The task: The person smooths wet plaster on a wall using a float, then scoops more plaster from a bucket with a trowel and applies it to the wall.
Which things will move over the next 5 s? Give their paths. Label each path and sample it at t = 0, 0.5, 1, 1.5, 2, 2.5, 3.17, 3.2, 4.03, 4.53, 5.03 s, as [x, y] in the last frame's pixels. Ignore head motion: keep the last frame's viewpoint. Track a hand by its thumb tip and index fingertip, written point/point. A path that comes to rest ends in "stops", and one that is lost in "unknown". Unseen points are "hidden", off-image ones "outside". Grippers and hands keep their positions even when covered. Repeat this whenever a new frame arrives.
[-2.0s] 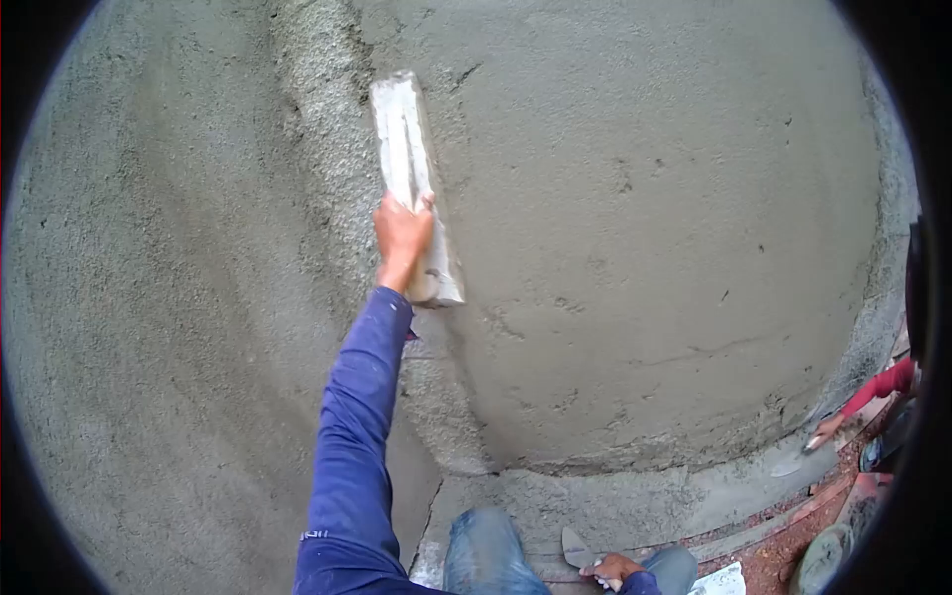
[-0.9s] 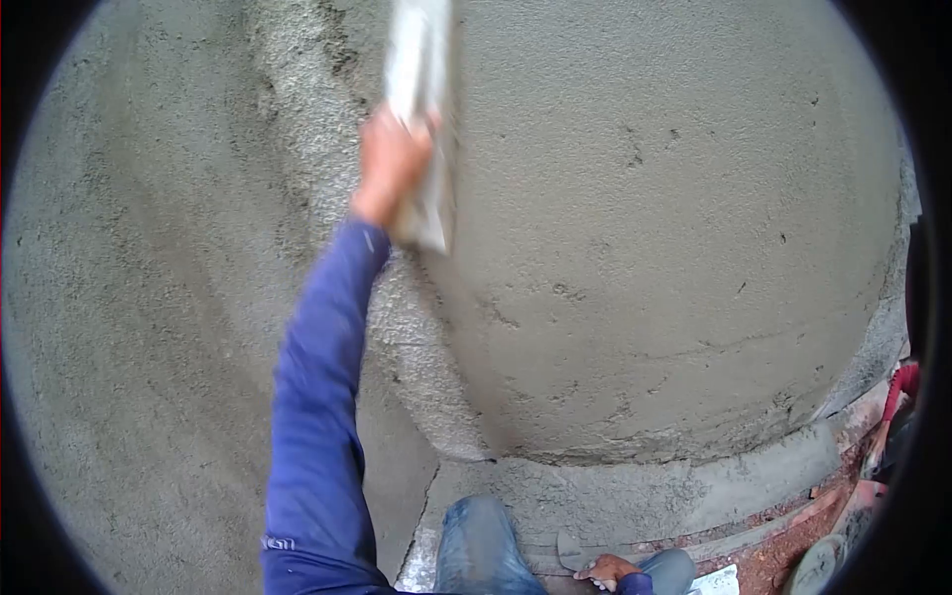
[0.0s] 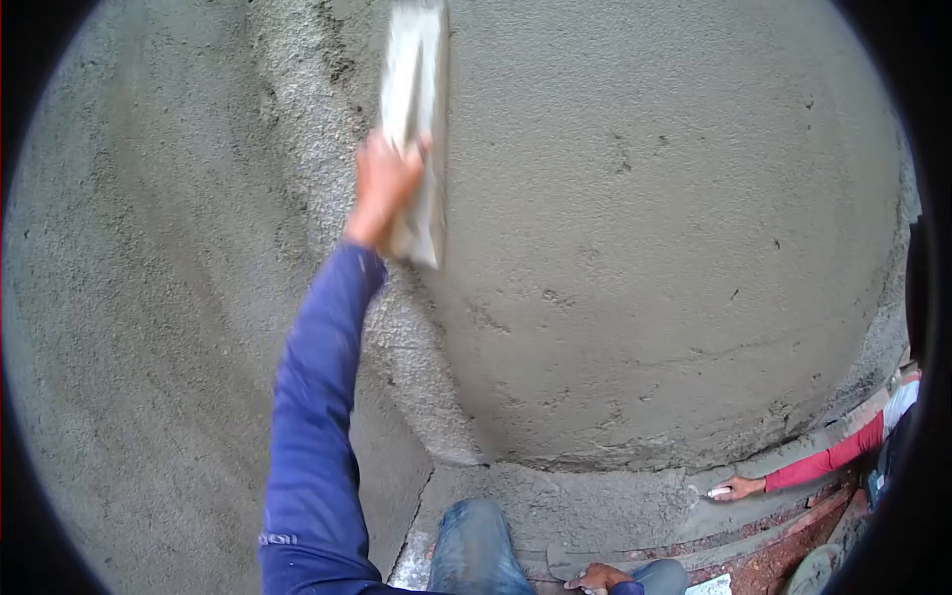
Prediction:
white rectangular plastering float: [414, 134] [413, 135] [445, 175] [377, 59] [397, 130] [471, 309] [535, 471] [542, 467] [516, 226] [467, 196] [437, 98]
pointed trowel with wooden handle: [568, 570] [556, 567] [558, 572] [563, 567] [559, 562] [705, 523] outside stops
left hand: [423, 137]/[399, 142] [413, 123]/[393, 118] [447, 183]/[422, 173] [391, 42]/[356, 38] [404, 124]/[365, 98] [481, 333]/[453, 307] [527, 504]/[522, 477] [532, 504]/[526, 475] [449, 551]/[440, 529] [459, 546]/[450, 522] [459, 543]/[450, 517]
right hand: [567, 583]/[582, 586] [566, 583]/[581, 583] [569, 583]/[583, 580] [565, 587]/[581, 589] [561, 585]/[573, 585] [684, 562]/[693, 556] [592, 547]/[603, 541] [564, 537]/[578, 529] [515, 231]/[543, 194] [470, 183]/[445, 139] [418, 83]/[417, 53]

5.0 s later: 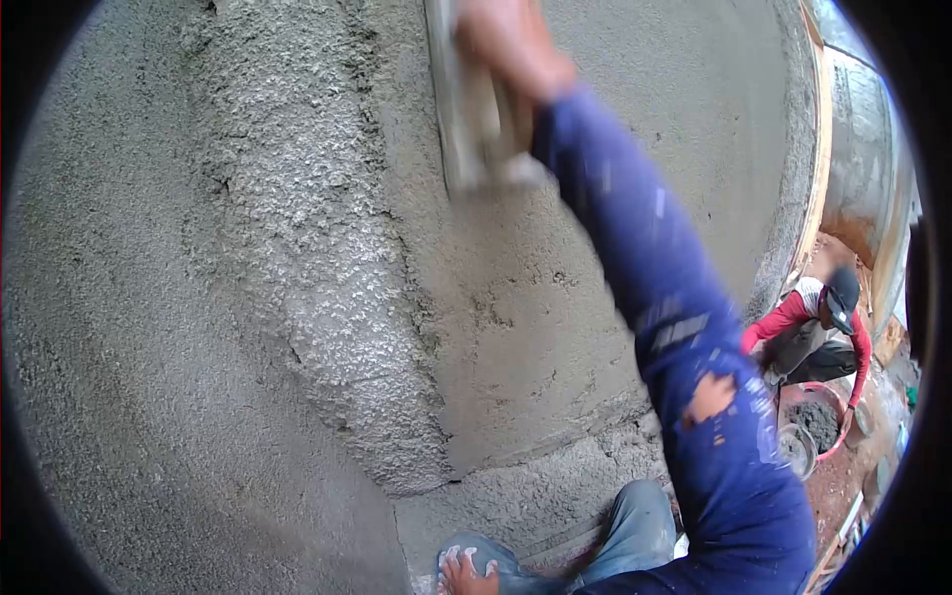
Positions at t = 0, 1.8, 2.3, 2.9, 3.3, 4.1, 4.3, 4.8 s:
white rectangular plastering float: [479, 52] hidden [454, 110] [482, 343] [609, 333] [569, 358] [642, 283] [568, 371]

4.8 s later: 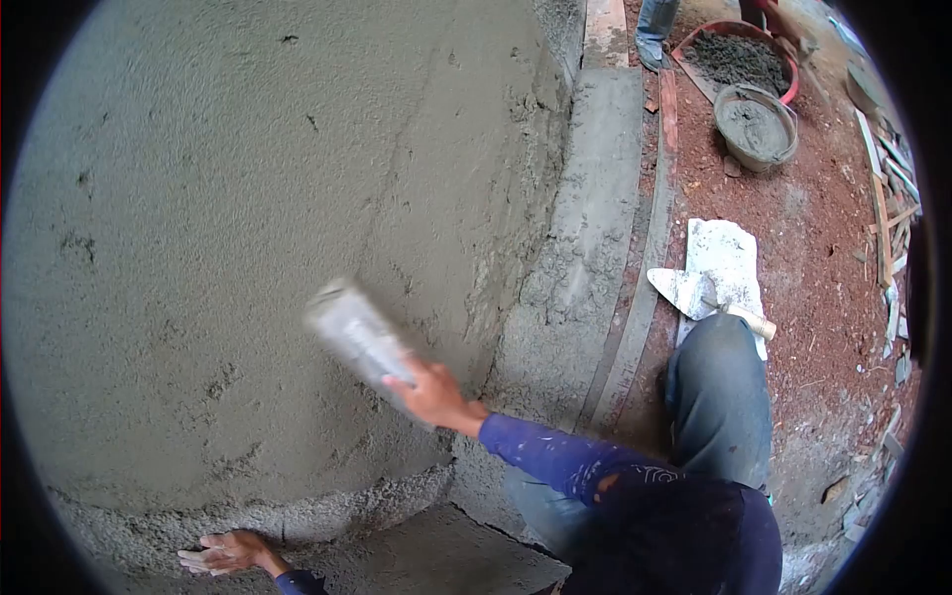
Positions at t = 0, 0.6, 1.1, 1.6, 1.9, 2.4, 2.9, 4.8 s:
white rectangular plastering float: [375, 354] [456, 242] [386, 287] [380, 305] [294, 341] [412, 321] [438, 238] hidden
left hand: [200, 541]/[181, 554] [164, 525]/[150, 540] stops
right hand: [393, 367]/[399, 328] [444, 239]/[467, 215] [382, 312]/[396, 275] [377, 330]/[391, 295] [320, 369]/[320, 314] [407, 326]/[424, 284] [422, 230]/[446, 194] unknown

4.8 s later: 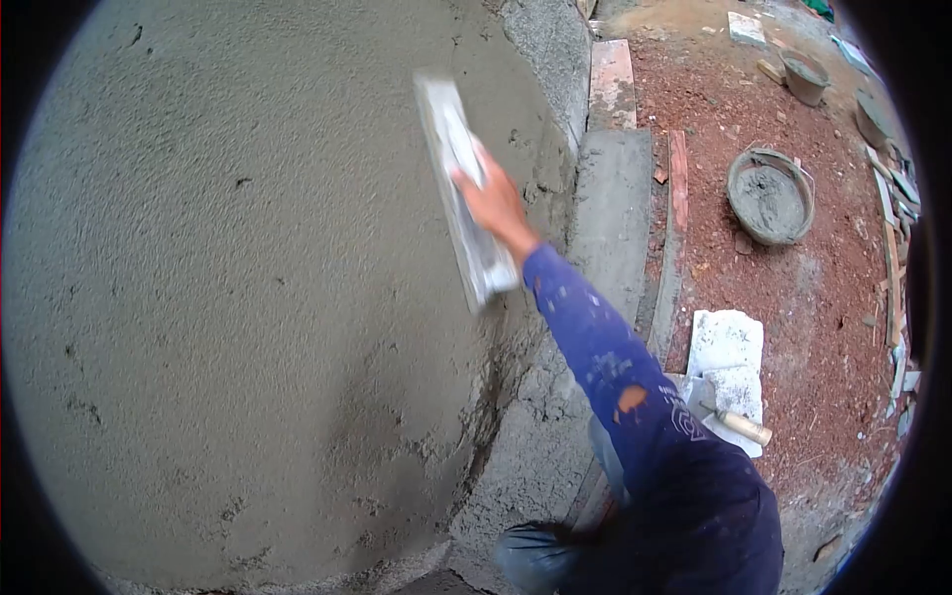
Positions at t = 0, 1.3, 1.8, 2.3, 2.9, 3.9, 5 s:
white rectangular plastering float: hidden [507, 89] [530, 123] [483, 194] [378, 366] [543, 385] [557, 544]
pointed trowel with wooden handle: [714, 409] [714, 409] [714, 409] [714, 409] [714, 409] [714, 409] [687, 413]

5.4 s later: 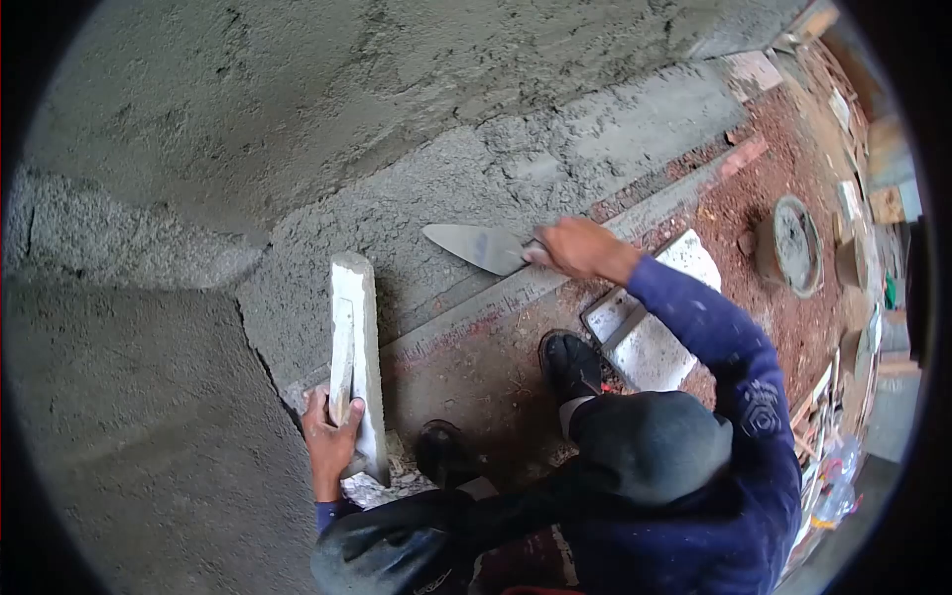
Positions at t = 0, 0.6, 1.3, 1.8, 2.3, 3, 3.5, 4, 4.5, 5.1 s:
white rectangular plastering float: [357, 369] [364, 364] [340, 364] [453, 507] [702, 289] [724, 292] [683, 299] [651, 276] [657, 282] [657, 282]
pointed trowel with wooden handle: [495, 250] [502, 176] [773, 230] [831, 271] [824, 260] [813, 261] [813, 261] [808, 258] [831, 210] [825, 224]
left hand: [360, 399]/[342, 392] [372, 396]/[352, 387] [329, 428]/[305, 403] [583, 556]/[542, 555] [768, 292]/[744, 282] [783, 303]/[770, 306] [739, 289]/[729, 299] [720, 287]/[709, 288] [790, 299]/[768, 315] [776, 290]/[761, 290]
right hand: [530, 248]/[548, 237] [542, 189]/[540, 174] [781, 290]/[763, 289] [827, 299]/[828, 306] [824, 286]/[821, 286] [822, 276]/[820, 265] [819, 260]/[811, 261] [803, 277]/[799, 278] [855, 225]/[847, 217] [829, 216]/[821, 211]

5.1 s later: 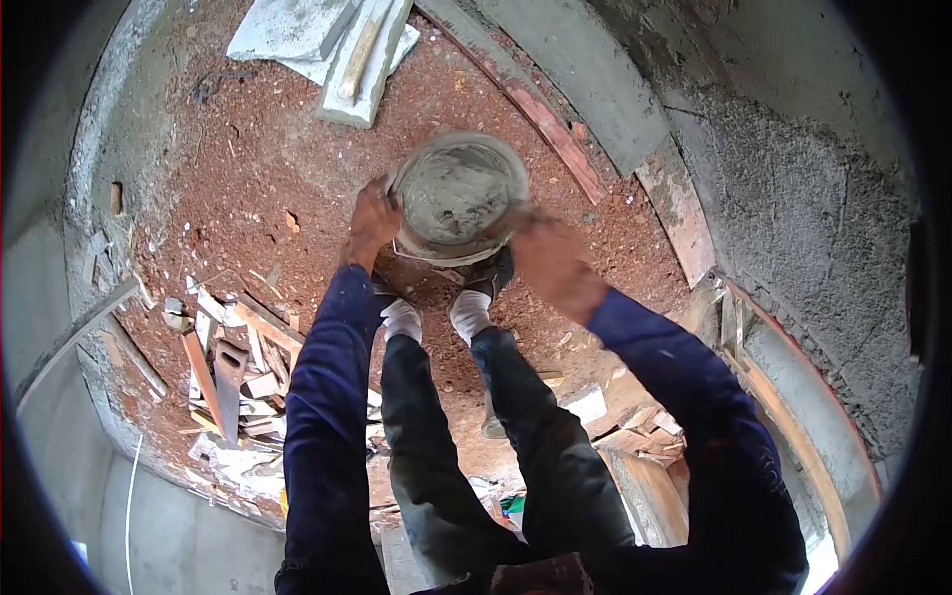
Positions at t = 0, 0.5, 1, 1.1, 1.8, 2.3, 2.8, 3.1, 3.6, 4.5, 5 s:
pointed trowel with wooden handle: [503, 226] [507, 220] [531, 228] [535, 229] [788, 32] [540, 127] [515, 194] [453, 214] [741, 120] [503, 194] [461, 256]
round plaster bucket with wire handle: [458, 198] [473, 198] [465, 195] [465, 195] [465, 195] [466, 174] [466, 176] [460, 179] [460, 179] [476, 182] [479, 188]
left hand: [400, 196]/[396, 178] [416, 185]/[406, 166] [358, 287]/[348, 276] [351, 331]/[341, 323] [420, 322]/[413, 311] [433, 218]/[412, 209] [423, 212]/[407, 205] [404, 248]/[383, 234] [461, 357]/[453, 352] [454, 219]/[428, 207] [421, 314]/[418, 301]
right hand: [522, 240]/[525, 229] [511, 258]/[519, 240] [532, 274]/[547, 256] [539, 282]/[555, 257] [803, 61]/[790, 66] [584, 156]/[592, 151] [535, 218]/[540, 205] [505, 246]/[511, 223] [759, 163]/[745, 151] [520, 215]/[530, 209] [514, 278]/[513, 254]

